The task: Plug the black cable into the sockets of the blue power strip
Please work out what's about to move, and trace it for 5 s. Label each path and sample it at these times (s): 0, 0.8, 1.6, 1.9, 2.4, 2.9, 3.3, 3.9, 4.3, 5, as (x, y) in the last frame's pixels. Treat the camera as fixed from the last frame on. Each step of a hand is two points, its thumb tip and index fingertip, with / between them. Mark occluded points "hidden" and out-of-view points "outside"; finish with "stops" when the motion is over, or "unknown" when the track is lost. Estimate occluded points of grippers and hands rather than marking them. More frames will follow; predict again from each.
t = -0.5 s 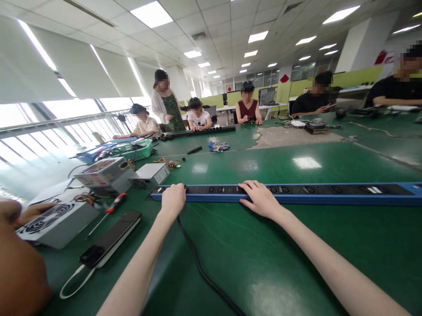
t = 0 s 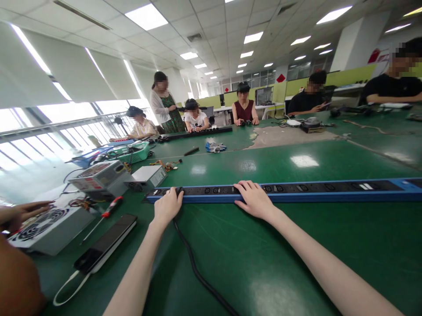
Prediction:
black power cable with plug: (193, 262) (191, 256) (203, 246) (206, 257) (211, 239) (231, 200) (234, 227) stops
left hand: (182, 192)/(176, 192) (180, 189)/(175, 194) (200, 170)/(195, 173) (222, 182)/(218, 174) (207, 175)/(202, 160) (168, 170)/(168, 170) (167, 184)/(168, 183) (168, 188)/(173, 187) stops
right hand: (237, 201)/(235, 186) (235, 199)/(234, 185) (235, 200)/(234, 186) (226, 180)/(225, 176) (198, 147)/(201, 144) (176, 123)/(177, 120) (175, 183)/(174, 185) (181, 186)/(178, 190) (180, 188)/(179, 192) (179, 190)/(181, 192)

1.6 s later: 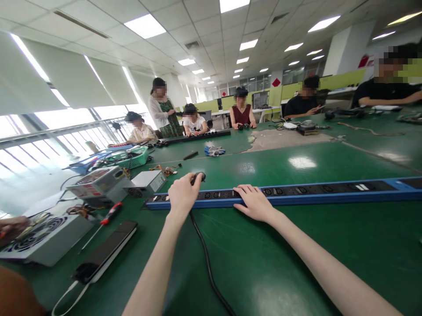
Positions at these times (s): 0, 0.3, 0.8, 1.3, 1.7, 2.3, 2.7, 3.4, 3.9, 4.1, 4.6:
black power cable with plug: (206, 250) (209, 260) (213, 243) (232, 203) (235, 230) (237, 233) (234, 230) (235, 232) stops
left hand: (201, 175)/(196, 177) (223, 186)/(218, 177) (208, 179)/(203, 164) (169, 175)/(170, 175) (167, 188)/(169, 187) (168, 193)/(174, 191) stops
right hand: (236, 203)/(234, 189) (227, 184)/(225, 179) (199, 151)/(202, 149) (177, 129)/(178, 126) (176, 187)/(175, 189) (181, 190)/(179, 194) (181, 192)/(180, 196) (180, 194)/(182, 196) unknown

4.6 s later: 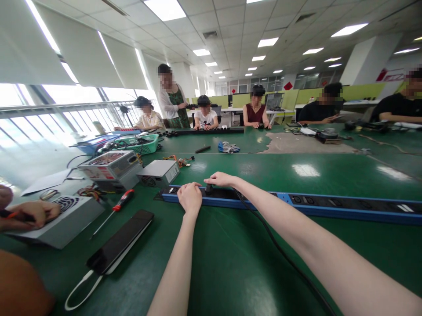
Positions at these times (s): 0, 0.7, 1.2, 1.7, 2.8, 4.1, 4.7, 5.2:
black power cable with plug: (274, 241) (278, 249) (209, 191) (286, 236) (293, 248) (220, 189) (284, 230) (311, 238)
left hand: (195, 187)/(201, 187) (198, 186)/(203, 188) (197, 187)/(202, 189) (197, 187)/(202, 189) (198, 186)/(203, 188) (198, 186)/(204, 188) (199, 186)/(204, 188) (238, 183)/(241, 183)
right hand: (205, 182)/(212, 187) (206, 182)/(210, 185) (206, 183)/(210, 187) (214, 180)/(222, 181) (216, 183)/(222, 187) (217, 183)/(224, 185) (224, 155)/(228, 165) (265, 182)/(266, 196)

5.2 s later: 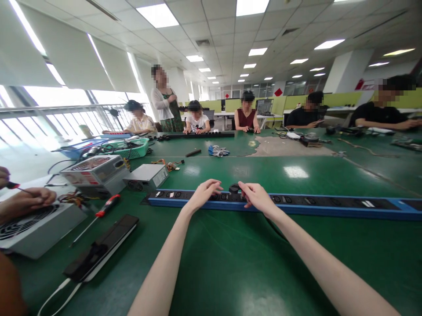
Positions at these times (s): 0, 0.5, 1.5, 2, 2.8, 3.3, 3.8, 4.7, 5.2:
black power cable with plug: (277, 232) (270, 245) (257, 249) (253, 250) (254, 248) (259, 250) (297, 264) (304, 264) (299, 254)
left hand: (218, 185)/(221, 184) (233, 187)/(238, 181) (220, 193)/(224, 192) (220, 193)/(224, 192) (221, 193)/(224, 192) (221, 193)/(224, 193) (222, 193)/(226, 192) (259, 191)/(259, 192) (260, 190)/(259, 192)
right hand: (240, 183)/(243, 196) (237, 188)/(237, 185) (235, 190)/(237, 189) (234, 194)/(233, 189) (235, 194)/(234, 189) (236, 188)/(238, 185) (279, 192)/(280, 194) (275, 194)/(274, 190) (275, 193)/(275, 191)

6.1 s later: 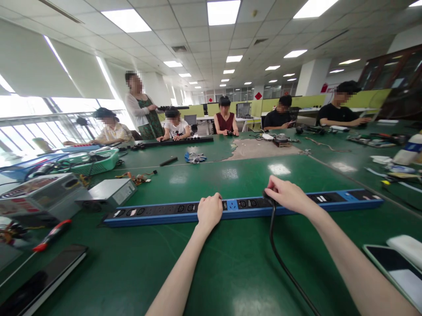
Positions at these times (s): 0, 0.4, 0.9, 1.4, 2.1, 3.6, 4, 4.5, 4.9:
black power cable with plug: (277, 255) (284, 260) (286, 262) (297, 251) (310, 260) (307, 255) (306, 257) (303, 254) (300, 253)
right hand: (266, 189)/(269, 190) (265, 199)/(266, 198) (264, 199)/(265, 198) (281, 180)/(283, 181) (287, 190)/(286, 191) (285, 187)/(293, 194) (278, 190)/(285, 192) (275, 179)/(280, 188) (276, 179)/(279, 188)

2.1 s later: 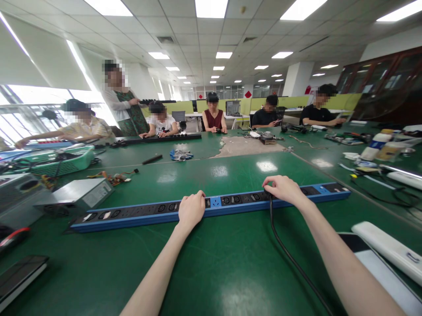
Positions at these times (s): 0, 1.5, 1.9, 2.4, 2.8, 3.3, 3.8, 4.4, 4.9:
black power cable with plug: (285, 251) (283, 246) (283, 249) (280, 246) (277, 246) (276, 246) (274, 246) (289, 235) (279, 245)
right hand: (267, 186)/(266, 187) (265, 183)/(273, 189) (259, 186)/(266, 188) (256, 176)/(262, 184) (257, 176)/(261, 184) (257, 175)/(261, 185) (260, 185)/(266, 188) (272, 164)/(279, 170) (285, 181)/(285, 182)

